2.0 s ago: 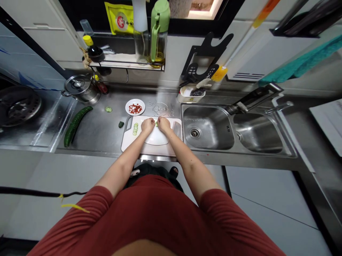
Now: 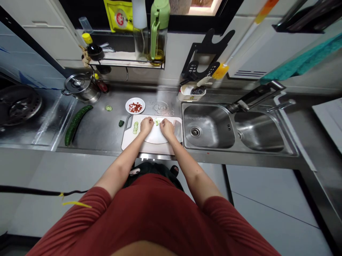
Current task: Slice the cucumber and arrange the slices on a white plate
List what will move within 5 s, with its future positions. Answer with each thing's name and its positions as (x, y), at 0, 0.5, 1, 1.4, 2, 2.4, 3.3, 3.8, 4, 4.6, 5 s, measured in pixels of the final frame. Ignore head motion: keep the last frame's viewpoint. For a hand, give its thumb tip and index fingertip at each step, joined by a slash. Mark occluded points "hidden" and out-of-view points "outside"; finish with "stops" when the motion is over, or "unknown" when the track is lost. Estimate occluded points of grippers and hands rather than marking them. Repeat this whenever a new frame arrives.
thin cucumber slice: hidden hidden hidden (135, 130) (135, 130) (142, 129) (162, 140) (163, 139) (163, 138) (164, 134) (164, 133)
left hand: (152, 122)/(153, 122) (152, 129)/(152, 128) (136, 132)/(136, 131) (135, 133)/(132, 133) (134, 133)/(133, 133) (141, 128)/(139, 128) (163, 138)/(161, 136) (164, 139)/(162, 136) (163, 138)/(162, 133) (164, 135)/(164, 129) (164, 133)/(164, 128)
right hand: (161, 123)/(162, 123) (159, 134)/(158, 135) (161, 140)/(160, 141) (164, 141)/(163, 142) (167, 141)/(166, 142) (167, 140)/(167, 140) (165, 140)/(165, 141) (165, 141)/(164, 142) (166, 139)/(165, 140) (166, 135)/(165, 136) (166, 134)/(165, 135)

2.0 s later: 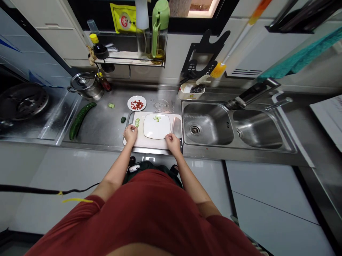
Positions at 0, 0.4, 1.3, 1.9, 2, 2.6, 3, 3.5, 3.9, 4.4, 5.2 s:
thin cucumber slice: (136, 126) (144, 124) (163, 134) (163, 134) (164, 133) (165, 130) (164, 129) (165, 127) stops
left hand: (136, 128)/(135, 129) (142, 123)/(141, 123) (164, 132)/(162, 131) (164, 133)/(163, 131) (164, 133)/(163, 129) (164, 130)/(164, 126) (164, 129)/(165, 125) (163, 127)/(165, 124) stops
right hand: (167, 136)/(166, 137) (168, 134)/(167, 135) (165, 134)/(165, 135) (166, 135)/(165, 136) (166, 134)/(166, 135) (166, 130)/(165, 131) (167, 130)/(166, 131) (167, 128)/(167, 128) stops

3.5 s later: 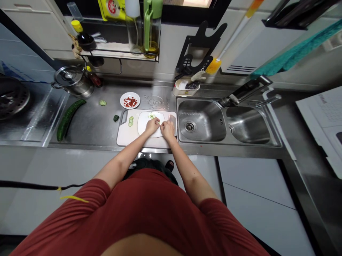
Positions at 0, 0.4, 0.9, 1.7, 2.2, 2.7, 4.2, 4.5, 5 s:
left hand: (158, 125)/(160, 122) (158, 125)/(159, 122) (159, 124)/(160, 121) (159, 123)/(160, 121) (159, 123)/(160, 121) (159, 123)/(160, 121) (130, 128)/(127, 128) (131, 126)/(129, 127) (130, 125)/(129, 125)
right hand: (162, 125)/(162, 126) (161, 128)/(161, 128) (161, 127)/(160, 126) (161, 126)/(161, 125) (162, 126)/(161, 125) (161, 127)/(161, 125) (167, 133)/(165, 131) stops

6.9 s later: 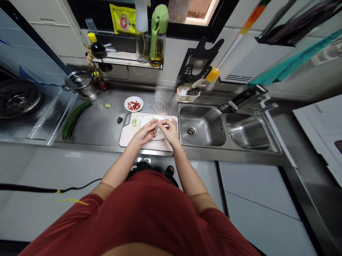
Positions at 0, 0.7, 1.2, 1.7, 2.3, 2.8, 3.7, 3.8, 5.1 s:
thin cucumber slice: (157, 124) (157, 124) (162, 124) stops
right hand: (159, 124)/(159, 125) (161, 125)/(160, 127) (164, 122)/(163, 123) (165, 125)/(164, 126) (165, 125)/(165, 124) (167, 126)/(168, 126) (167, 126)/(168, 127) (167, 127)/(167, 127) (168, 126)/(168, 124)

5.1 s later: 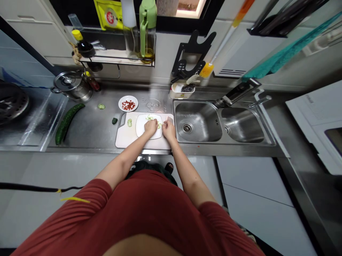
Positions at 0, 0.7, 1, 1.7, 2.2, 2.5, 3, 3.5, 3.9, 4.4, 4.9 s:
thin cucumber slice: (129, 125) (129, 125) (129, 125) (129, 125) (128, 124) (128, 124) (128, 124) (129, 125) (143, 127) (146, 128) (147, 126)
left hand: (157, 124)/(157, 124) (150, 126)/(151, 126) (136, 126)/(136, 125) (129, 125)/(127, 125) (128, 126)/(127, 123) (127, 125)/(127, 124) (130, 126)/(130, 125) (128, 126)/(130, 124) (142, 126)/(141, 121) (145, 124)/(144, 124) (147, 125)/(147, 122)
right hand: (164, 125)/(164, 123) (165, 134)/(163, 133) (159, 137)/(157, 136) (158, 139)/(156, 139) (160, 140)/(158, 141) (160, 141)/(158, 141) (159, 142)/(157, 142) (159, 141)/(157, 141) (153, 129)/(151, 127) (150, 126)/(149, 127) (150, 126)/(150, 128)

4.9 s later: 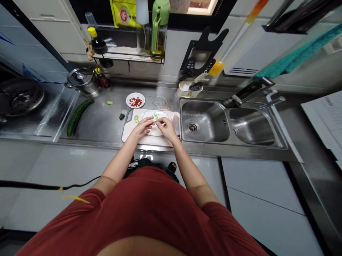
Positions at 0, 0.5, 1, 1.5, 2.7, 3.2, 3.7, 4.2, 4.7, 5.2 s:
thin cucumber slice: (154, 122) (155, 118) (156, 118) (156, 126) (155, 130) stops
left hand: (154, 121)/(154, 118) (155, 121)/(154, 115) (156, 123)/(155, 116) (156, 125)/(156, 120) (154, 130)/(155, 127) (154, 130)/(155, 128) (154, 130)/(155, 128) (154, 130)/(155, 128) (153, 129)/(155, 127) (137, 122)/(135, 120)
right hand: (157, 122)/(157, 124) (156, 121)/(157, 124) (157, 122)/(158, 125) (158, 126)/(158, 128) (156, 132)/(155, 132) (156, 132)/(155, 132) (156, 132)/(155, 132) (156, 132)/(154, 132) (156, 132)/(154, 131) (162, 132)/(160, 132)

